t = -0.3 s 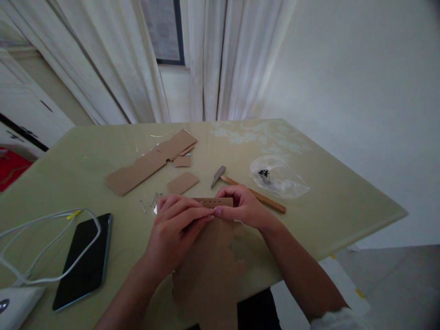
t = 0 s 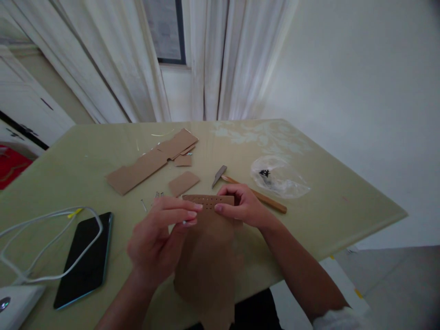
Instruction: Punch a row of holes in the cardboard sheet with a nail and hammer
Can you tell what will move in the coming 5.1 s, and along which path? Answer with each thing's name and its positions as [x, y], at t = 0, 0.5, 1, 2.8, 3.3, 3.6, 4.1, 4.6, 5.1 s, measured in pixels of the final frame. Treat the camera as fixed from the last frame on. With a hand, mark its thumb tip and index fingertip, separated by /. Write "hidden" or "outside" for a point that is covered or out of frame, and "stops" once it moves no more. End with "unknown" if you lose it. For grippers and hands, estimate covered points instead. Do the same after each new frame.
perforated cardboard sheet: [208, 257] [214, 249] [215, 251] [211, 265] [210, 262] [206, 263] [209, 257] [208, 262] [215, 257]
small metal nail: [188, 222] [157, 193] [158, 193] [163, 197] stops
small metal nail: hidden hidden hidden hidden hidden hidden [217, 209] [212, 216] [151, 183]
left hand: [189, 213]/[193, 215] [158, 193]/[156, 192] [159, 194]/[156, 193] unknown
right hand: [213, 211]/[219, 206] [228, 194]/[229, 193] [229, 196]/[230, 195] [221, 216]/[217, 208] [223, 213]/[219, 204] [219, 215]/[215, 207] [218, 211]/[214, 200] [213, 217]/[212, 206] [224, 201]/[222, 195]

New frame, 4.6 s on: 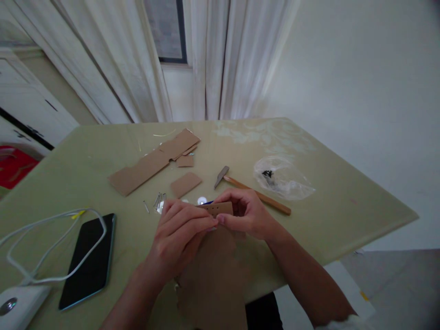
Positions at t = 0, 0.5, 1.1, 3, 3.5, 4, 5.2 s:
perforated cardboard sheet: [211, 266] [219, 261] [220, 261] [212, 269] [216, 267] [219, 262] [225, 254]
small metal nail: [215, 220] [154, 184] [153, 194] [154, 199] stops
left hand: [207, 221]/[215, 226] [157, 187]/[152, 182] [153, 195]/[152, 193] unknown
right hand: [216, 220]/[214, 208] [227, 203]/[225, 197] [230, 196]/[225, 191] [220, 216]/[215, 205] [224, 210]/[219, 202] [226, 204]/[221, 198] [222, 195]/[221, 194]

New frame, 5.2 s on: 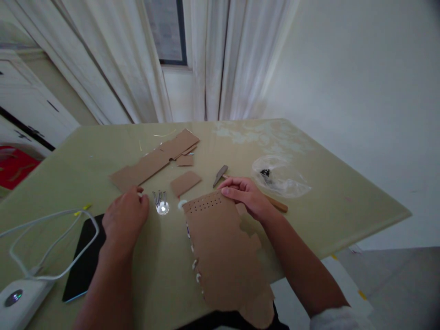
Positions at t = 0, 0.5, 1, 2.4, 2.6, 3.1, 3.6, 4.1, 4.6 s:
perforated cardboard sheet: [224, 248] [221, 242] [211, 241] [215, 247] [213, 245] [214, 246] [221, 243] [215, 241] [217, 238]
left hand: [146, 195]/[143, 193] [149, 196]/[146, 194] [192, 190]/[193, 201] [196, 195]/[194, 199] [194, 191]/[195, 197] [194, 191]/[193, 192] [199, 191]/[196, 192] [195, 188]/[193, 193] [194, 189]/[193, 194]
right hand: [221, 192]/[220, 191] [225, 186]/[223, 190] [227, 185]/[224, 187] [226, 191]/[227, 203] [226, 190]/[227, 201] [227, 189]/[225, 197] [223, 190]/[221, 190] stops

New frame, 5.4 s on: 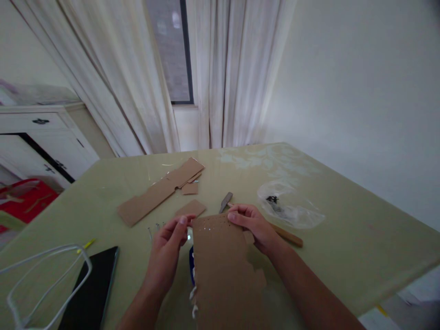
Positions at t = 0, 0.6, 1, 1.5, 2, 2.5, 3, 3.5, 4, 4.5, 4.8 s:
perforated cardboard sheet: [227, 277] [230, 276] [232, 277] [233, 277] [234, 282] [233, 290] [232, 292] stops
small metal nail: [151, 234] [146, 232] [146, 230] [163, 228] [190, 224] [201, 224] [199, 231] stops
left hand: [184, 216]/[189, 218] [145, 227]/[145, 223] [143, 229]/[146, 226] [145, 219]/[149, 215] [185, 218]/[182, 219] [193, 223]/[191, 224] [198, 229]/[197, 232] [198, 231]/[198, 233] stops
right hand: [228, 216]/[228, 218] [225, 216]/[229, 218] [224, 219]/[230, 220] [223, 222]/[227, 221] stops

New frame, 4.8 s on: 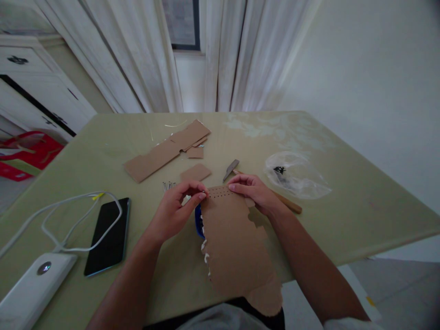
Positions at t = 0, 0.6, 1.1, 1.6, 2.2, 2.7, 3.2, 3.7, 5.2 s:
wooden-handled hammer: [240, 173] [240, 173] [240, 173] [240, 173] [240, 173] [240, 173] [245, 178] [253, 176] [240, 189]
right hand: [227, 187]/[229, 187] [228, 185]/[230, 186] [228, 184]/[230, 186] [228, 184]/[231, 186] [229, 184]/[231, 186] [228, 184]/[231, 186] [241, 172]/[246, 171] [243, 174]/[246, 176] [230, 187]/[238, 198]

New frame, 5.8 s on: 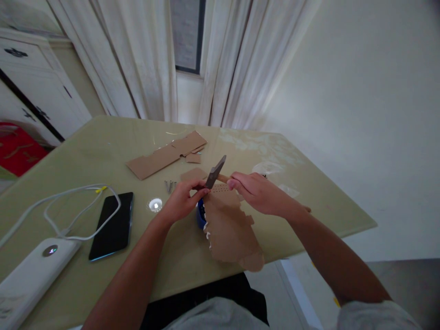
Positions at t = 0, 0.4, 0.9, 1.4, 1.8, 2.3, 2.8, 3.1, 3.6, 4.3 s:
wooden-handled hammer: [236, 182] [237, 183] [237, 182] [236, 184] [238, 181] [237, 182] [234, 187] [234, 187] [232, 190] [244, 172]
left hand: [209, 190]/[209, 192] [208, 190]/[208, 192] [208, 190]/[208, 193] [207, 191]/[207, 194] [208, 191]/[208, 193] [208, 192]/[208, 194] [210, 198]/[209, 194] stops
right hand: [229, 181]/[233, 191] [228, 182]/[233, 192] [229, 179]/[232, 190] [228, 182]/[232, 192] [230, 180]/[232, 190] [230, 180]/[231, 191] [228, 184]/[231, 194] [227, 185]/[231, 195] [225, 189]/[231, 198] [240, 167]/[237, 174]

